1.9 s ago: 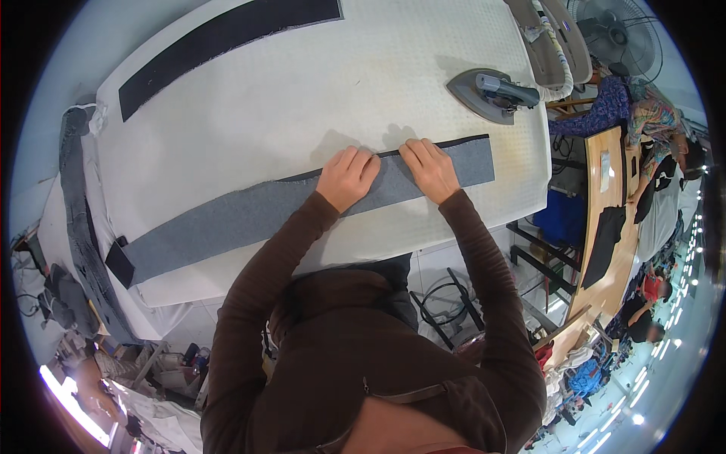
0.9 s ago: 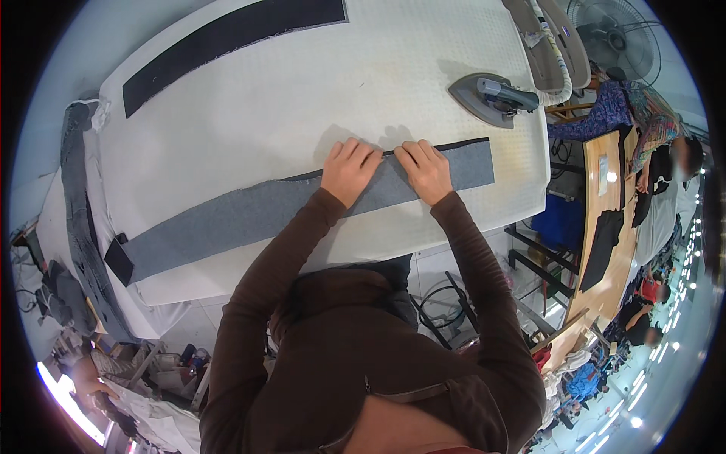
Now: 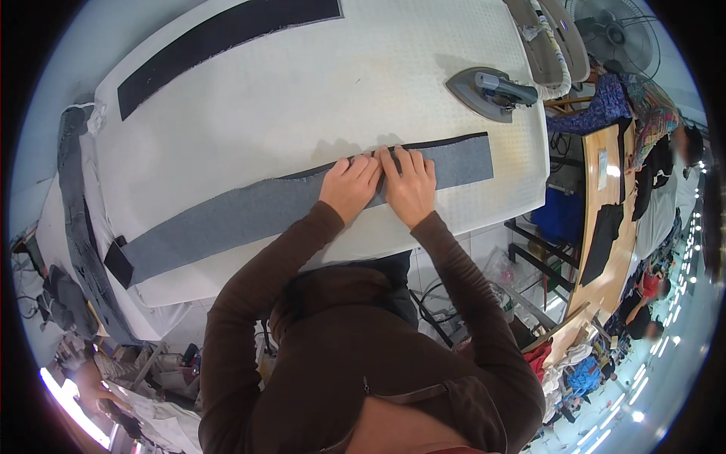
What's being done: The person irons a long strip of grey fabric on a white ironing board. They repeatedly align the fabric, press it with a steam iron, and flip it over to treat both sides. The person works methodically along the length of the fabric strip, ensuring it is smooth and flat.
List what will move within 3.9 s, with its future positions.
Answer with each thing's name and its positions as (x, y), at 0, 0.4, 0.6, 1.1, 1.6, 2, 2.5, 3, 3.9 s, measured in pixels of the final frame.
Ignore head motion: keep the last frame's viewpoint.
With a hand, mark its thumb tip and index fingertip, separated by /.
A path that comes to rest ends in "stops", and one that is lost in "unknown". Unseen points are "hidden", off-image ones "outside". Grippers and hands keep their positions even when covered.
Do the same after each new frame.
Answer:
long grey fabric strip: (297, 202) (296, 204) (295, 202) (304, 192) (279, 205) (263, 208) stops
black fabric strip with grey backing: (220, 33) (220, 33) (220, 33) (220, 33) (220, 33) (217, 36) (169, 56) (166, 87) (134, 124)
left hand: (368, 174)/(374, 157) (369, 172)/(378, 148) (369, 173)/(383, 149) (379, 171)/(392, 148) (349, 184)/(357, 160) (184, 235)/(167, 224) (177, 137)/(182, 114) (162, 174)/(179, 159) (51, 268)/(58, 268)
right hand: (391, 169)/(385, 148) (403, 172)/(397, 146) (427, 166)/(425, 142) (478, 137)/(488, 144) (466, 121)/(472, 123) (334, 4)/(358, 3) (207, 106)/(204, 93) (171, 175)/(160, 159) outside

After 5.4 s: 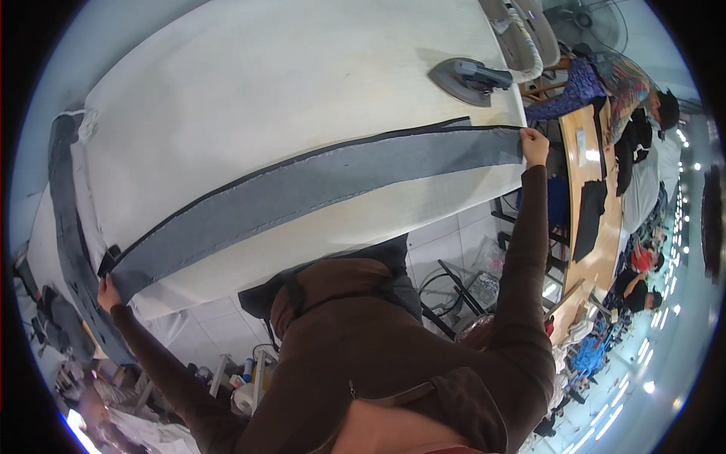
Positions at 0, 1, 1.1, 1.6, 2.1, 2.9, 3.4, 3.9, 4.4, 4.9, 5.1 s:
black fabric strip with grey backing: (302, 186) (309, 181) (307, 183) (265, 199) (243, 216) (280, 194) (201, 282) (119, 132) (243, 88) (258, 130) (256, 132)
left hand: (106, 269)/(104, 276) (115, 278)/(108, 272) (118, 282)/(110, 277) (123, 281)/(118, 277) (121, 284)/(115, 274) (285, 275)/(270, 244) (191, 284)/(176, 252) (212, 259)/(207, 235) (163, 202)/(160, 200) (149, 184)/(149, 179) (149, 188)/(147, 184)
right hand: (521, 129)/(523, 130) (516, 144)/(515, 135) (515, 141)/(518, 137) (521, 125)/(523, 129) (523, 118)/(530, 115) (257, 244)/(265, 232) outside unknown

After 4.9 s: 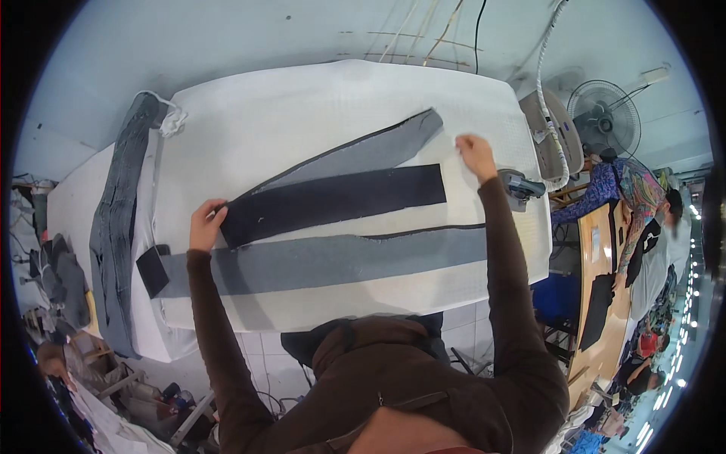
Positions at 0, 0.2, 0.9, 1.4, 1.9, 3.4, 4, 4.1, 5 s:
long grey fabric strip: (329, 261) (329, 261) (329, 261) (329, 261) (329, 261) (362, 260) (375, 259) (375, 259) (343, 263)
black fabric strip with grey backing: (335, 197) (336, 200) (338, 167) (334, 167) (339, 173) (310, 110) stops
left hand: (225, 207)/(224, 202) (221, 210)/(219, 206) (223, 211)/(221, 213) (224, 209)/(223, 208) (226, 206)/(225, 206) (348, 240)/(349, 229) (372, 246)/(373, 238) (373, 247)/(375, 239) (343, 239)/(344, 233)
right hand: (455, 139)/(456, 141) (439, 166)/(445, 166) (438, 113)/(439, 109) (430, 110)/(432, 107) (431, 115)/(435, 112) (505, 244)/(505, 239) (464, 242)/(464, 231) (458, 244)/(458, 232) (506, 178)/(514, 178)

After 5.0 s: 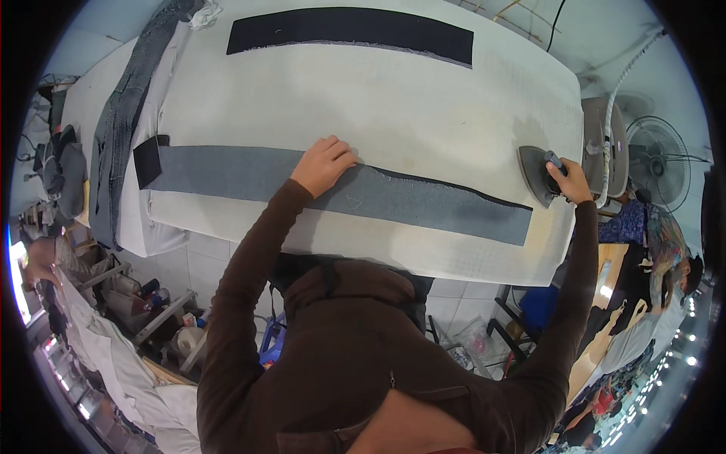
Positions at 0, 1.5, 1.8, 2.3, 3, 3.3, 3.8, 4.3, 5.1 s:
long grey fabric strip: (344, 191) (334, 196) (332, 196) (331, 199) (316, 194) (314, 193) (310, 188) (308, 186) (301, 186)
steam iron: (541, 175) (408, 181) (404, 180) (396, 178) (378, 175) (372, 174) (370, 174) (359, 171) (352, 168)
left hand: (351, 164)/(354, 158) (330, 174)/(340, 163) (324, 174)/(335, 161) (321, 175)/(329, 164) (303, 167)/(307, 158) (299, 167)/(300, 160) (287, 169)/(291, 161) (279, 164)/(283, 156) (265, 166)/(277, 159)
right hand: (546, 165)/(554, 169) (390, 190)/(422, 184) (386, 190)/(418, 184) (377, 188)/(411, 183) (363, 186)/(395, 177) (355, 185)/(389, 178) (354, 184)/(387, 176) (345, 182)/(378, 174) (340, 181)/(371, 171)

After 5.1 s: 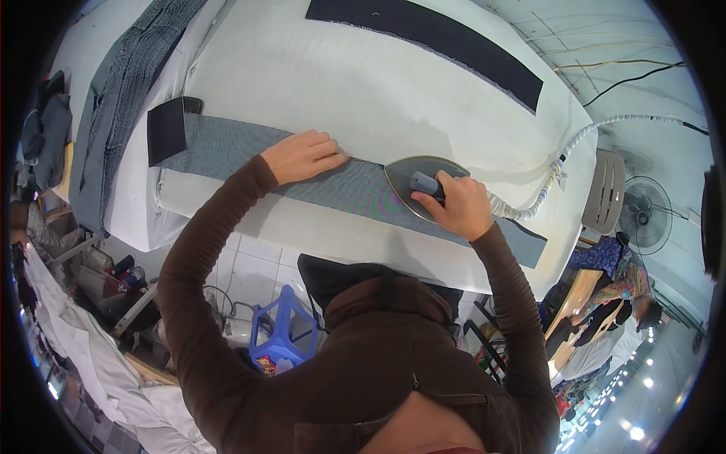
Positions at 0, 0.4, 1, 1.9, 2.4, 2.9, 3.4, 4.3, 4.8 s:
long grey fabric strip: (348, 186) (350, 189) (356, 190) (360, 191) (361, 192) (360, 191) (355, 188) (334, 185) (324, 182)
steam iron: (429, 187) (433, 186) (444, 187) (444, 186) (439, 187) (427, 184) (420, 182) (396, 172) (373, 162)
left hand: (322, 162)/(340, 157) (339, 167)/(354, 160) (346, 177)/(356, 162) (374, 165)/(361, 163) (364, 165)/(360, 163) (355, 162)/(353, 160) (335, 167)/(345, 158) (322, 160)/(320, 157) (292, 143)/(291, 140)
right hand: (415, 197)/(444, 193) (421, 194)/(448, 190) (432, 190)/(456, 187) (429, 191)/(455, 188) (424, 193)/(449, 189) (407, 195)/(437, 189) (402, 192)/(432, 187) (380, 183)/(413, 176) (355, 173)/(393, 167)

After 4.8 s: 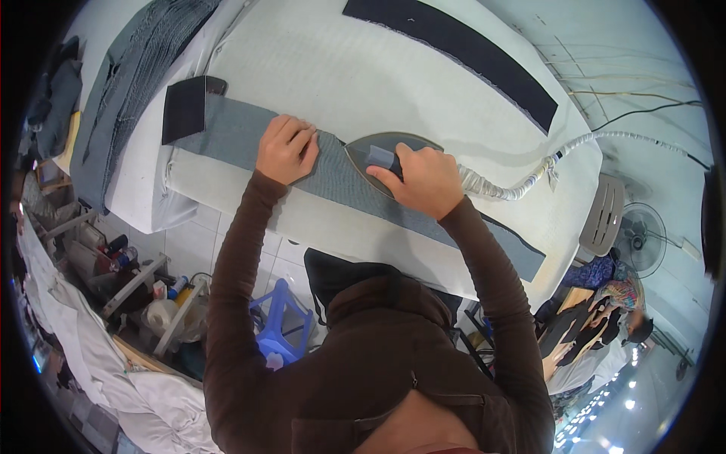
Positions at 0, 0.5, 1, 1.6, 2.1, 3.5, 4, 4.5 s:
long grey fabric strip: (340, 178) (379, 190) (410, 202) (433, 214) (437, 213) (414, 186) (414, 182) (396, 173)
steam iron: (394, 163) (491, 214) (551, 193) stops
left hand: (312, 135)/(312, 132) (304, 133)/(317, 121) (316, 152)/(332, 143) (309, 139)/(312, 132) (340, 152)/(338, 144) (221, 111)/(211, 98) (228, 98)/(227, 95) (216, 127)/(180, 124)
right hand: (374, 173)/(410, 170) (488, 211)/(500, 210) (578, 222)/(579, 218) (527, 257)/(527, 261) (542, 262)/(541, 266) (460, 213)/(474, 196) (458, 187)/(460, 180) (457, 186)/(460, 178)

